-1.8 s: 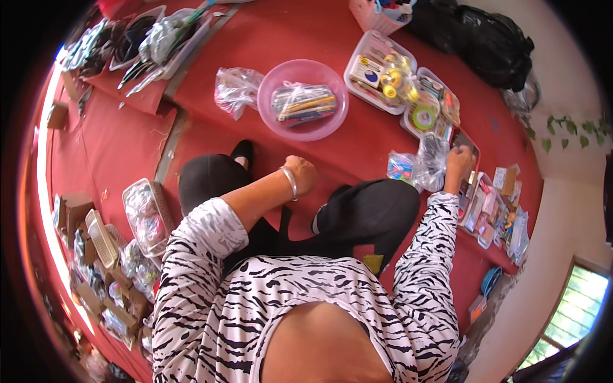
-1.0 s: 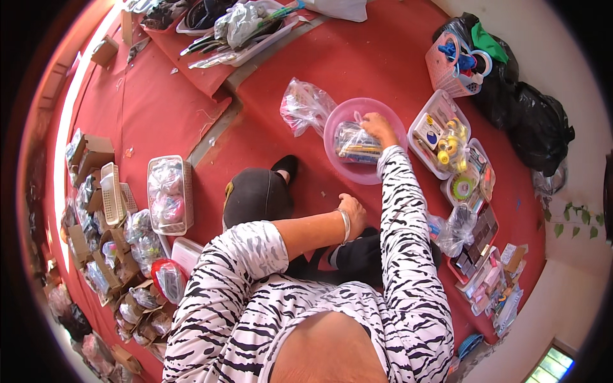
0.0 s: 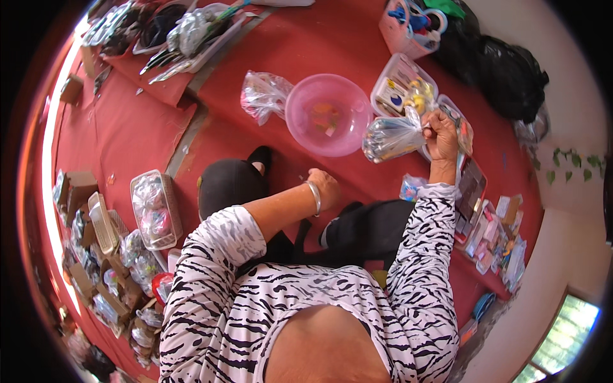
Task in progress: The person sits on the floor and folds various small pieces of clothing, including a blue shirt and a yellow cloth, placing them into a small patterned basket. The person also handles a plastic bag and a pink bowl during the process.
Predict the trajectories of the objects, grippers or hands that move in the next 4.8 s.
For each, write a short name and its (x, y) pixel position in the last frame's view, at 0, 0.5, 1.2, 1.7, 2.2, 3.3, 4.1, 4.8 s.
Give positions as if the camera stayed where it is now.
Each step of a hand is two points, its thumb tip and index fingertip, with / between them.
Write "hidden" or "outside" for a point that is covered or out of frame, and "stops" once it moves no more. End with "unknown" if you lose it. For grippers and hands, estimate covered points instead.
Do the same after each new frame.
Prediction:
clear bag of pens: (394, 137) (397, 173) (406, 169) (406, 169) (406, 169) (406, 169) (406, 169) (395, 168)
pink plastic bowl: (329, 115) (329, 115) (326, 114) (326, 98) (318, 132) (358, 138) (345, 138) (342, 136)
left hand: (323, 200)/(322, 195) (319, 196)/(318, 195) (314, 197)/(314, 193) (323, 200)/(321, 196) (322, 209)/(328, 194) (339, 200)/(338, 190) (320, 203)/(317, 200) (320, 200)/(322, 197)
right hand: (433, 114)/(431, 120) (410, 168)/(411, 172) (348, 133)/(345, 139) (359, 128)/(361, 131) (356, 151)/(361, 125) (353, 165)/(336, 168) (347, 182)/(352, 193) (399, 167)/(402, 169)

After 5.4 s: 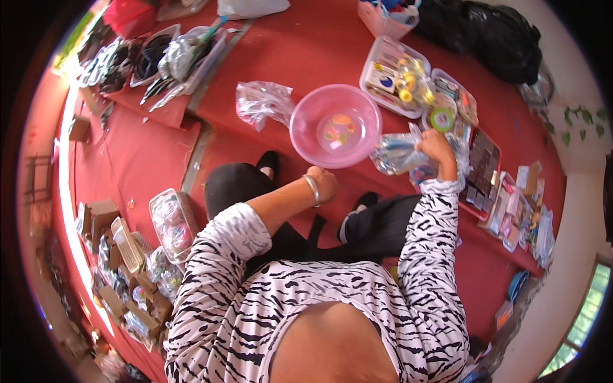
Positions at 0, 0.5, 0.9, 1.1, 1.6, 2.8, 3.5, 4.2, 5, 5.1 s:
clear bag of pens: (397, 153) (415, 149) (405, 139) (357, 136) (343, 126) (345, 133) stops
clear bag of dark and silvery items: (458, 158) (458, 158) (458, 158) (458, 158) (458, 158) (455, 159) (453, 161) (373, 127) (348, 127) (346, 122)
right hand: (418, 147)/(423, 144) (436, 142)/(441, 144) (420, 135)/(424, 135) (373, 123)/(373, 120) (333, 124)/(332, 125) (467, 160)/(470, 160) (470, 155)/(470, 156) (387, 119)/(388, 119) (355, 109)/(355, 112) (355, 104)/(355, 106)

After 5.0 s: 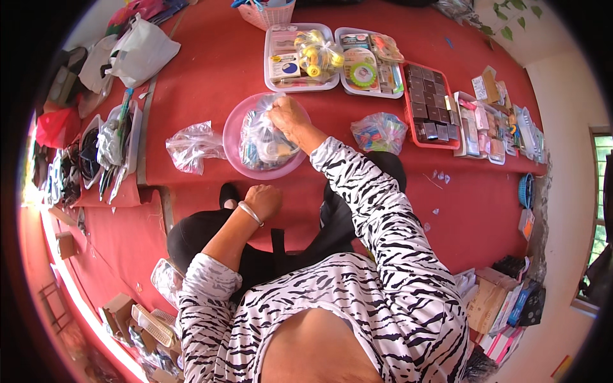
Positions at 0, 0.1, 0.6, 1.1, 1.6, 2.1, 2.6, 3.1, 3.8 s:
clear bag of dark and silvery items: (270, 132) (263, 130) (252, 137) stops
clear bag of colourful small items: (379, 133) (379, 133) (379, 133) (379, 133) (381, 135) (373, 134) (288, 133) (284, 131) (282, 135)
left hand: (276, 199)/(274, 195) (278, 199)/(276, 196) (276, 200)/(275, 195) (272, 200)/(270, 197) (273, 200)/(271, 199) (274, 204)/(274, 204) (276, 202)/(276, 201) (278, 201)/(276, 202) (266, 182)/(263, 182)
right hand: (268, 112)/(270, 115) (263, 109)/(264, 111) (248, 115)/(247, 117) (320, 98)/(328, 100) (391, 136)/(396, 141) (390, 117)/(395, 126) (308, 116)/(309, 121) (302, 113)/(306, 116) (280, 107)/(284, 99)

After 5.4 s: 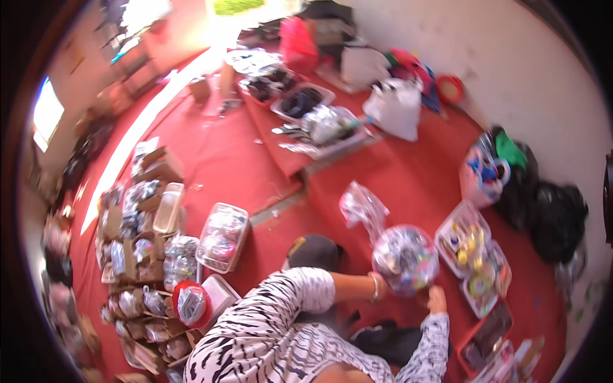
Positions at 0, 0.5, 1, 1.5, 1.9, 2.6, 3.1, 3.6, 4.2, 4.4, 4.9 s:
pink plastic bowl: (405, 259) (407, 261) (404, 262) (397, 258) (404, 263) (404, 263) (401, 259) (409, 264) (425, 298) (439, 316) (445, 322)
left hand: (371, 298)/(378, 295) (368, 298)/(373, 294) (366, 300)/(371, 297) (360, 296)/(361, 295) (364, 297)/(361, 296) (366, 294)/(366, 291) stops
right hand: (428, 297)/(428, 293) (437, 286)/(435, 285) (438, 272)/(430, 278) (420, 268)/(425, 277) (405, 250)/(412, 237) (437, 260)/(435, 261) (425, 288)/(418, 284) (414, 299)/(418, 294) (426, 330)/(425, 328) (435, 341)/(433, 342) (442, 345)/(437, 345)

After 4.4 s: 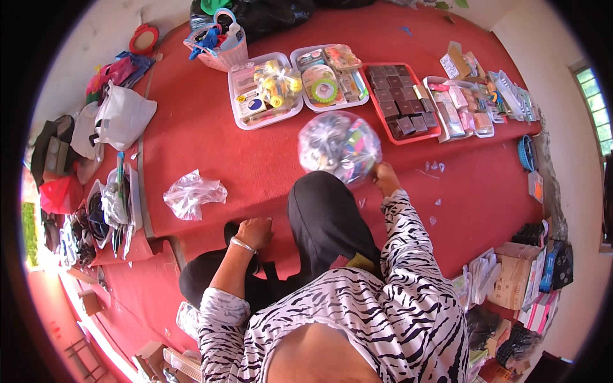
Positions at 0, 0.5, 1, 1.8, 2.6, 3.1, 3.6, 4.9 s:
pink plastic bowl: (340, 148) (354, 142) (352, 142) (352, 142) (356, 141) (356, 141) (358, 133) (358, 133)
right hand: (368, 163)/(369, 166) (379, 156)/(377, 160) (398, 162)/(392, 161) (414, 123)/(403, 122) (386, 158)/(369, 158) (378, 167)/(364, 169) (375, 181)/(369, 185) (239, 61)/(238, 55)

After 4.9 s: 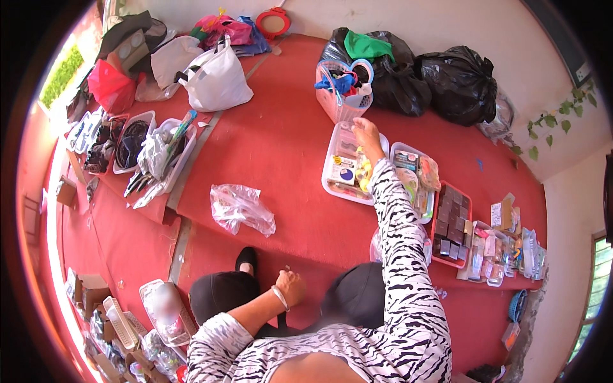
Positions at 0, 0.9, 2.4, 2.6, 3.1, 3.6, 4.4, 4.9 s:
bundle of blue, black and patterned clothes: (343, 83) (343, 83) (328, 93) (331, 92) (353, 70) (362, 80) (288, 216) (285, 219)
pink perforated basket with ring handles: (344, 95) (335, 91) (325, 88) (325, 88) (333, 94) stops
left hand: (299, 289)/(295, 286) (295, 290)/(294, 287) (295, 291)/(293, 288) (295, 291)/(294, 288) (295, 291)/(291, 288) (297, 289)/(293, 287) (289, 297)/(291, 284) (292, 289)/(291, 286)
right hand: (353, 126)/(354, 119) (335, 109)/(339, 104) (336, 106)/(337, 104) (341, 103)/(341, 100) (362, 84)/(366, 78) (378, 105)/(379, 94) (316, 219)/(313, 214) (310, 222)/(309, 206)

